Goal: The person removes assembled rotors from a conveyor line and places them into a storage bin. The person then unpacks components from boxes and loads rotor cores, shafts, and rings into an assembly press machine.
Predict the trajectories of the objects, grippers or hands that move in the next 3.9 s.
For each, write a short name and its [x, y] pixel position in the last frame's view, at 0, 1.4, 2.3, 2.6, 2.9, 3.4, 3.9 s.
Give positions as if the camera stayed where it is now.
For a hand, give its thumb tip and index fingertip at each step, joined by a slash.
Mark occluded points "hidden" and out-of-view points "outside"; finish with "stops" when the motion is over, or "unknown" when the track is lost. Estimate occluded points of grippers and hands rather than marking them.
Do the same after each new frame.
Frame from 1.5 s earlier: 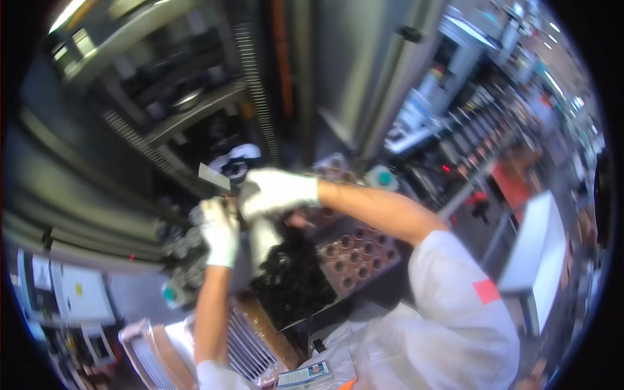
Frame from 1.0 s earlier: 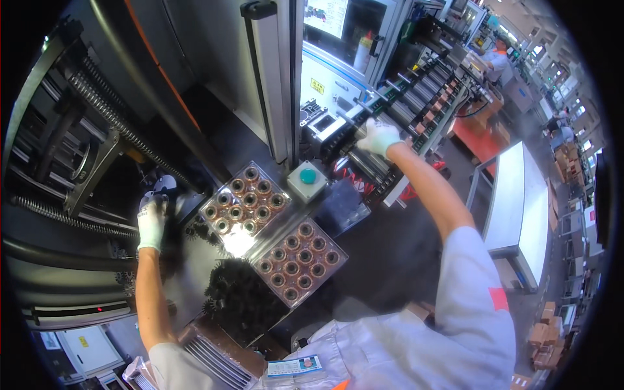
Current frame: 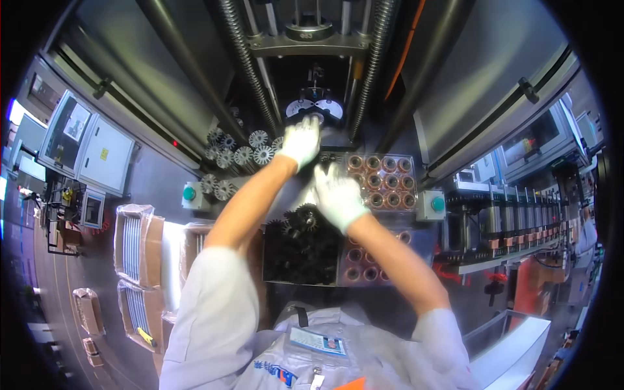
black plastic star-shaped end cap: hidden [336, 236] [325, 79] [325, 97] hidden hidden hidden
slotted steel rotor core: [227, 191] [227, 191] [252, 182] [278, 135] [316, 78] [325, 97] [322, 97]
left hand: [315, 135]/[313, 119] [204, 193]/[208, 175] [250, 199]/[240, 188] [279, 149]/[265, 136] [320, 93]/[312, 80] [329, 101]/[323, 89] [233, 243]/[226, 235]
right hand: [323, 190]/[325, 171] [348, 241]/[344, 225] [337, 80]/[331, 68] [339, 94]/[338, 86] [323, 161]/[323, 154] [323, 183]/[319, 167] [336, 190]/[331, 181]

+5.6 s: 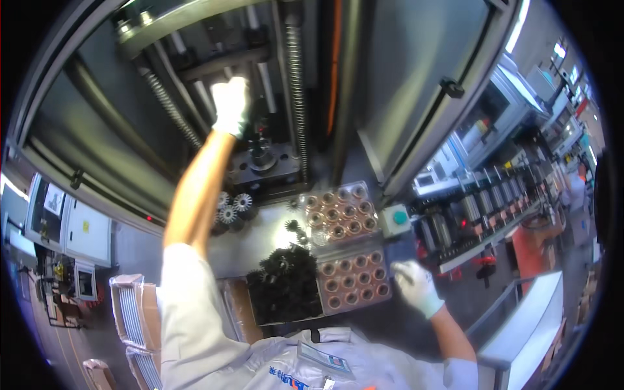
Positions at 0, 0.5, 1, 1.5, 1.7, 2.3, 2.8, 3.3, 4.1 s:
steel rotor shaft: [228, 74] [251, 101] [251, 101] [251, 101] hidden hidden hidden hidden hidden
clear tray of copper rings: [339, 213] [339, 213] [341, 215] [356, 267] [353, 271] [352, 277] stops
copper commutator ring: hidden hidden hidden hidden hidden [282, 359] outside stops
handful of slotted steel rotor cores: hidden hidden hidden hidden hidden hidden [216, 380] outside [202, 241]
left hand: [245, 77]/[241, 89] [336, 259]/[336, 236] [337, 250]/[339, 242] [349, 300]/[351, 294] [351, 304]/[351, 293] [291, 364]/[280, 362] outside outside outside
right hand: [397, 272]/[392, 263] [404, 230]/[398, 221] [378, 224]/[373, 223] [393, 280]/[389, 272] [388, 287]/[389, 277] [303, 336]/[288, 335] [227, 377]/[228, 378] outside [203, 245]/[200, 231]

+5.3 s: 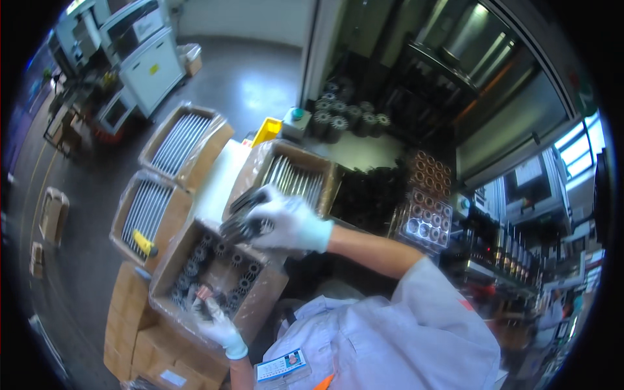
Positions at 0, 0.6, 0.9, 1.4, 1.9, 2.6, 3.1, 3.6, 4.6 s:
slotted steel rotor core: hidden hidden hidden [411, 106] [450, 205] [476, 238] [476, 238] hidden hidden
copper commutator ring: [203, 292] [337, 217] [345, 184] [362, 162] hidden hidden [402, 119] hidden hidden
handful of slotted steel rotor cores: [246, 216] [359, 127] [355, 133] stops
black plastic star-shaped end cap: hidden hidden hidden hidden hidden hidden hidden [408, 176] [412, 104]
slotted steel rotor core: hidden hidden hidden hidden hidden hidden [324, 132] [326, 132] [398, 108]
left hand: [207, 298]/[199, 292] [335, 224]/[330, 220] [343, 190]/[340, 186] [358, 166]/[355, 165] [392, 118]/[392, 114] [401, 131]/[401, 119] [293, 125]/[294, 118] [322, 140]/[330, 127] [393, 115]/[391, 102]
right hand: [257, 244]/[250, 222] [353, 135]/[354, 125] [395, 127]/[408, 117] [401, 101]/[412, 101] [449, 208]/[452, 204] [479, 234]/[484, 226] [397, 164]/[396, 165] [414, 180]/[411, 174] [423, 106]/[420, 100]

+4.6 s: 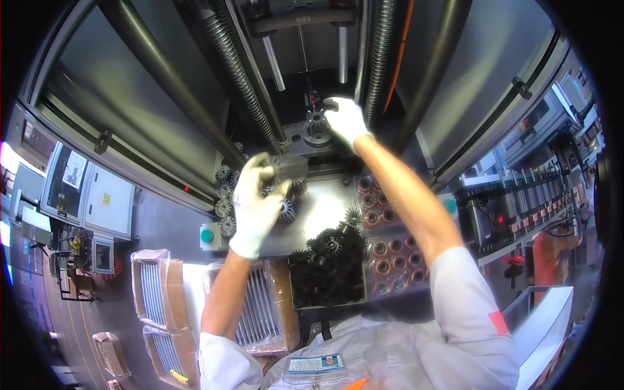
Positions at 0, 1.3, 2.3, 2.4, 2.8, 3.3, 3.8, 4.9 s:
slotted steel rotor core: [287, 169] [313, 126] stops
black plastic star-shaped end cap: hidden [339, 205] [338, 136] [331, 126] [313, 111] [316, 117] hidden hidden
steel rotor shaft: hidden [265, 302] [265, 300] [262, 291] [260, 302] [250, 194] [298, 55] [299, 73]
left hand: [285, 183]/[271, 174] [264, 285]/[256, 275] [282, 295]/[263, 274] [274, 292]/[255, 280] [272, 321]/[270, 318] [270, 215]/[268, 209] [313, 58]/[308, 73] [313, 342]/[306, 326]
right hand: [332, 112]/[325, 105] [347, 200]/[340, 192] [339, 130]/[334, 119] [335, 122]/[331, 111] [320, 111]/[312, 105] [332, 126]/[319, 114] [416, 205]/[410, 191] [446, 209]/[439, 200]

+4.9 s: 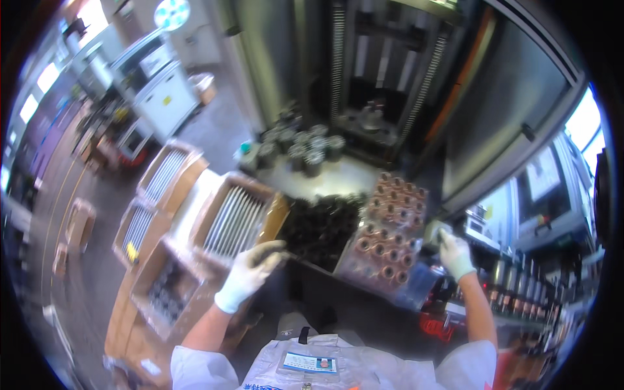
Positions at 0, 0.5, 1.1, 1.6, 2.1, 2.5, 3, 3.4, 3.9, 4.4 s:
plastic-lined cardboard box of rotor cores: hidden outside [131, 388] [146, 381] [146, 383] [146, 383] [146, 382] [141, 384] [137, 383] [157, 380]
left hand: [278, 257]/[282, 245] [176, 353]/[169, 343] outside outside outside outside outside/[142, 386] [139, 388]/[134, 388] [131, 387]/[124, 385] [134, 376]/[135, 373]
right hand: [444, 244]/[441, 233] [319, 270]/[306, 257] [148, 387]/[147, 381] [182, 383]/[184, 381] [171, 367]/[168, 350] [157, 346]/[154, 339] [152, 347]/[151, 341] [135, 339]/[137, 339] [131, 329]/[135, 329] [154, 333]/[162, 333]

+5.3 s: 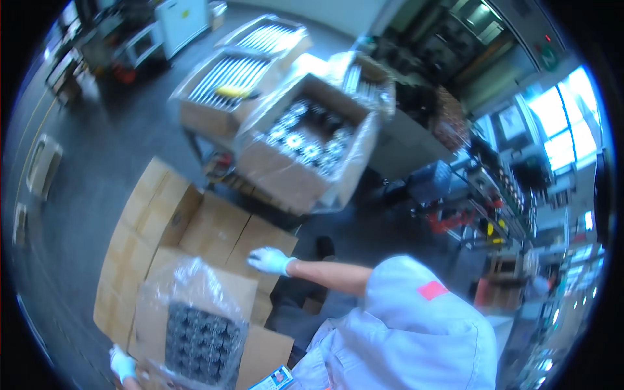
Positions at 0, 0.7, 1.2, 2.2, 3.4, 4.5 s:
slotted steel rotor core: hidden [421, 56] [421, 56] [448, 106] hidden hidden
steel rotor shaft: hidden hidden [437, 45] [452, 85] hidden hidden
copper commutator ring: hidden hidden [445, 117] [411, 61] [419, 66] hidden
left hand: [123, 356]/[115, 343] [443, 133]/[443, 129] [448, 117]/[443, 116] [412, 63]/[411, 60] [379, 44]/[379, 37] [373, 65]/[379, 58]
right hand: [248, 262]/[250, 258] [442, 191]/[436, 192] [464, 132]/[460, 131] [445, 109]/[445, 108] [416, 98]/[414, 98] [438, 86]/[435, 81]

